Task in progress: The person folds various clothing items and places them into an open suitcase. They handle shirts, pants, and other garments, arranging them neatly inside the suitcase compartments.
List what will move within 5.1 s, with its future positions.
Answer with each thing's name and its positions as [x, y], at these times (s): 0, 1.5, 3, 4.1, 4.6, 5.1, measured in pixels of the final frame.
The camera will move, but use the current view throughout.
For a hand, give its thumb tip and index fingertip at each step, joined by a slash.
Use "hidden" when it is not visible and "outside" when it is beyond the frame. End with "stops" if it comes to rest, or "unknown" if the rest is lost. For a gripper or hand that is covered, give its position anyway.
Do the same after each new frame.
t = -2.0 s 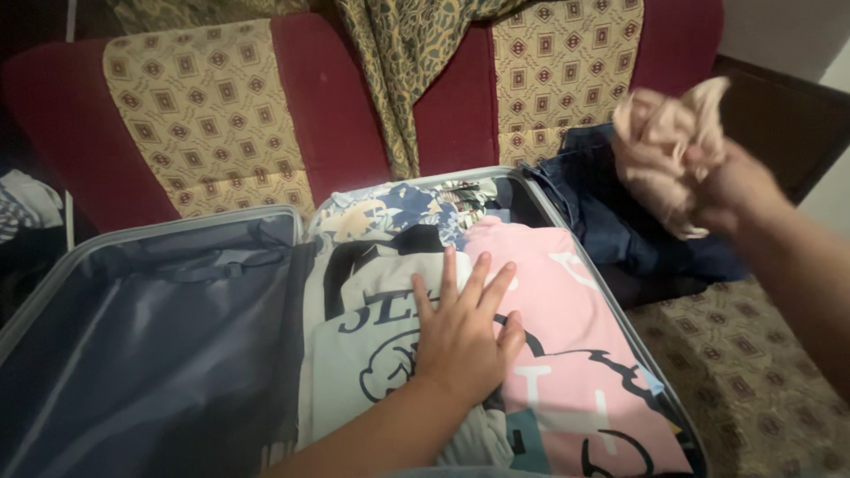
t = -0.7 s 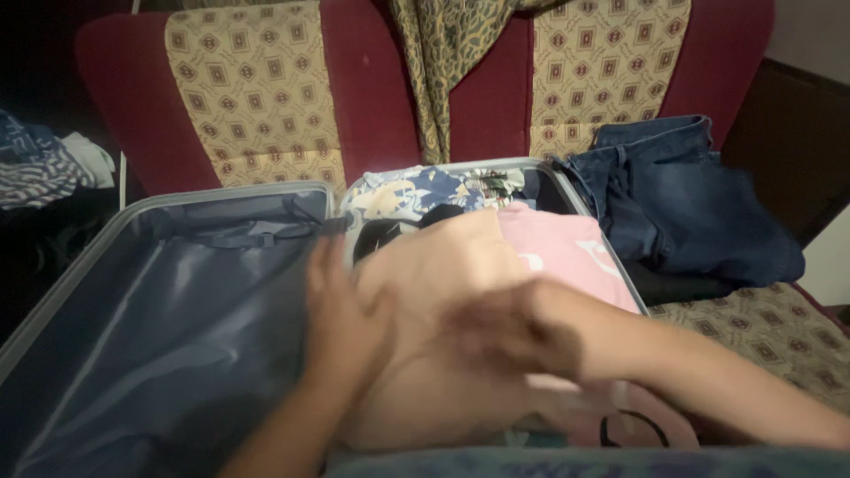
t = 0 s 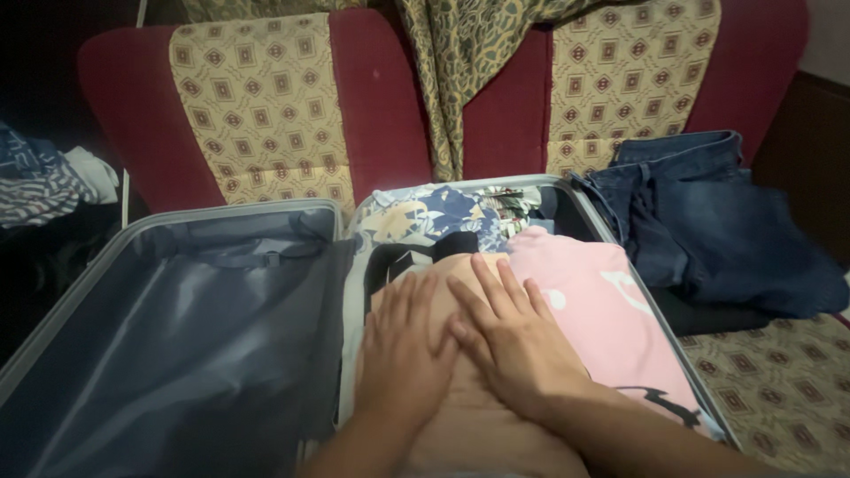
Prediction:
peach shirt: [452, 365] [464, 395] stops
blue jeans: [711, 226] [711, 226] [711, 226] [711, 226] [715, 214] [758, 179]
left hand: [455, 321]/[429, 274] [473, 360]/[455, 299] [466, 360]/[448, 295] [456, 304]/[447, 255] [456, 304]/[451, 253] [526, 294]/[522, 231]
right hand: [456, 327]/[459, 280] [480, 385]/[475, 325] [470, 380]/[470, 317] [697, 233]/[677, 232] [719, 239]/[694, 267] [757, 140]/[742, 149]

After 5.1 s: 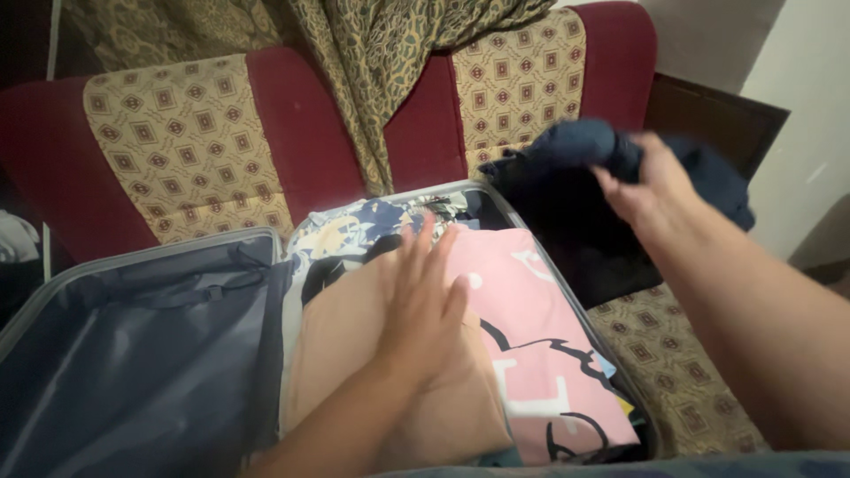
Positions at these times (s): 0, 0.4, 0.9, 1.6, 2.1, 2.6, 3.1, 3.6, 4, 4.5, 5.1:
blue jeans: [624, 166] [420, 54] [410, 225] [405, 240] [427, 241] [415, 243] [420, 232] [419, 229] [414, 236] [431, 237] [413, 261]
left hand: [459, 281]/[448, 230] [414, 186]/[397, 130] [300, 250]/[276, 214] [426, 267]/[421, 221] [432, 199]/[431, 185] [405, 223]/[401, 211] [395, 206]/[390, 205] [352, 198]/[368, 198] [393, 249]/[378, 226] [357, 199]/[344, 176] [406, 232]/[384, 207]
right hand: [628, 137]/[621, 145] [545, 31]/[531, 41] [496, 198]/[485, 213] [478, 226]/[466, 229] [432, 213]/[436, 206] [436, 236]/[432, 219] [423, 234]/[431, 212] [412, 223]/[415, 200] [436, 172]/[430, 172] [402, 243]/[393, 227] [422, 242]/[407, 232]

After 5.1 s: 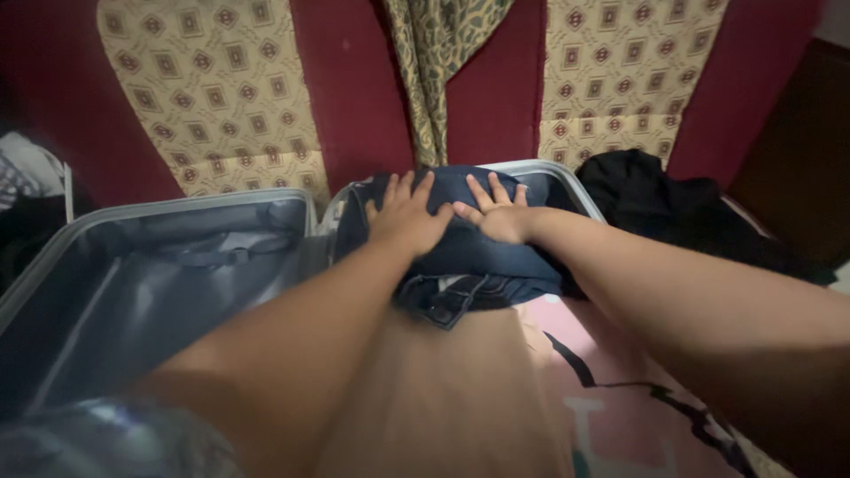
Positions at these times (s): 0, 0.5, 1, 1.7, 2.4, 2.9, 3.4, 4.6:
blue jeans: [452, 246] [454, 234] [428, 199] stops
black drawstring shorts: [677, 210] [677, 210] [677, 210] [697, 231] [676, 212] outside [549, 457] [512, 420]
left hand: [447, 208]/[424, 173] [444, 208]/[422, 170] [448, 204]/[424, 166] [452, 202]/[427, 164] [447, 202]/[422, 167] [385, 127]/[419, 144] [248, 284]/[283, 263] [296, 299]/[217, 250]
right hand: [462, 220]/[446, 204] [475, 239]/[464, 209] [574, 168]/[558, 170] [684, 255]/[667, 277] [729, 202]/[702, 222] [774, 156]/[733, 173] [717, 385]/[676, 388] [637, 325]/[670, 214]

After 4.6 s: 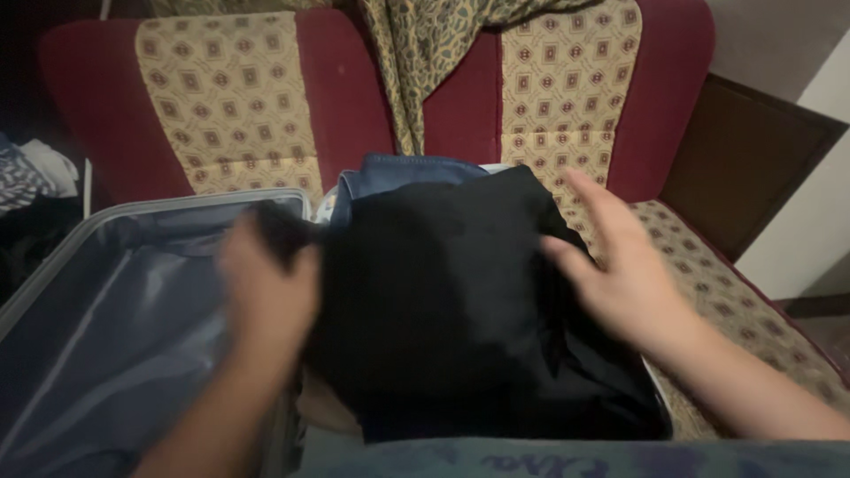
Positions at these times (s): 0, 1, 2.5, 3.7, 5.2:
black drawstring shorts: [471, 305] [443, 280] [489, 317] [463, 308] [477, 314]
left hand: [321, 250]/[263, 216] [439, 270]/[409, 221] [429, 261]/[412, 222] [431, 265]/[402, 227] [361, 258]/[323, 235]
right hand: [555, 254]/[571, 180] [459, 263]/[463, 217] [556, 211]/[569, 205] [481, 293]/[490, 237] [485, 262]/[492, 214]

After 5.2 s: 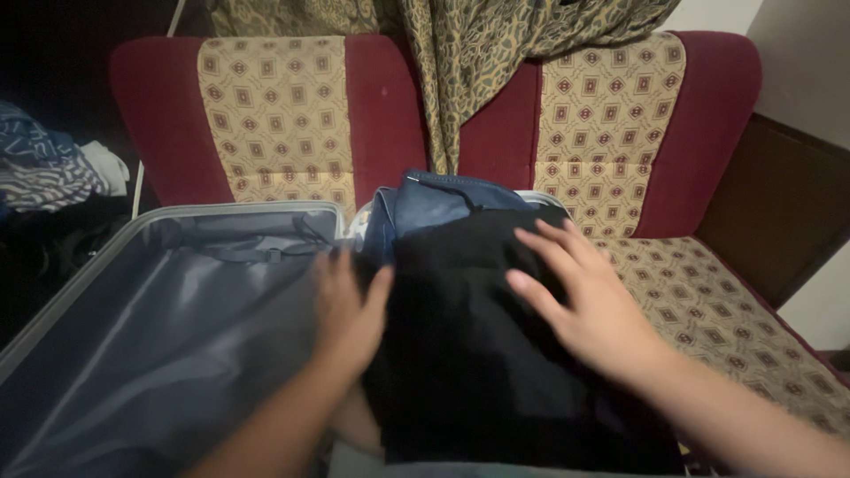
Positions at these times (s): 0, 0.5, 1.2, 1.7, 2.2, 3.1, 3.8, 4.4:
black drawstring shorts: [505, 339] [474, 324] [486, 351] [501, 344] [500, 342] [515, 340] [517, 284] outside
left hand: [388, 274]/[351, 249] [428, 275]/[385, 250] [428, 296]/[390, 267] [452, 413]/[416, 331] [466, 419]/[410, 336] [466, 416]/[409, 335] [374, 310]/[363, 312] [15, 451]/outside
right hand: [514, 287]/[522, 240] [465, 284]/[475, 234] [476, 294]/[483, 239] [584, 347]/[632, 308] [565, 361]/[626, 321] [553, 321]/[565, 309] [554, 207]/[517, 215] [225, 341]/[221, 296]

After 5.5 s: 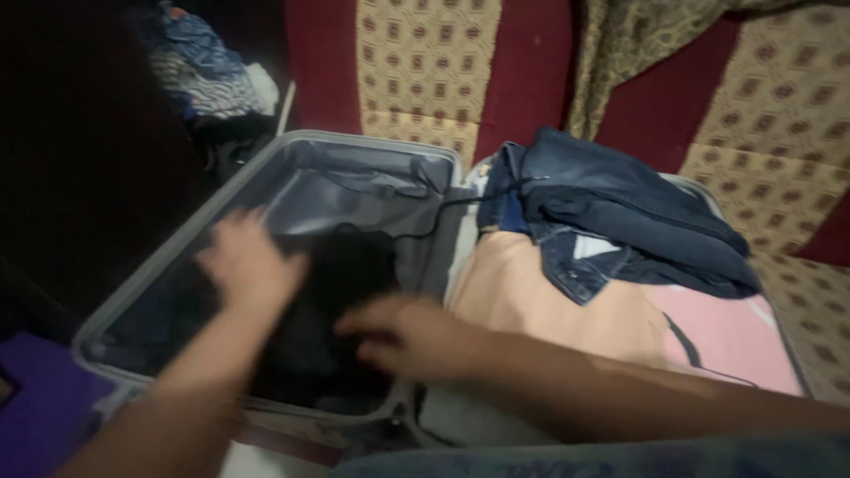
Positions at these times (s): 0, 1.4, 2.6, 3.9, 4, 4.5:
blue jeans: [614, 219] [721, 73] [270, 301] [294, 295] stops
black drawstring shorts: [286, 319] [274, 289] hidden hidden hidden hidden
left hand: [303, 261]/[257, 221] [538, 124]/[514, 129] [293, 299]/[260, 257] [234, 354]/[253, 292] [299, 303]/[299, 269] [449, 220]/[444, 200]
right hand: [370, 351]/[349, 321] [835, 15]/[805, 20] [282, 414]/[270, 372] [355, 413]/[323, 402] [356, 413]/[327, 404] [479, 293]/[484, 248]

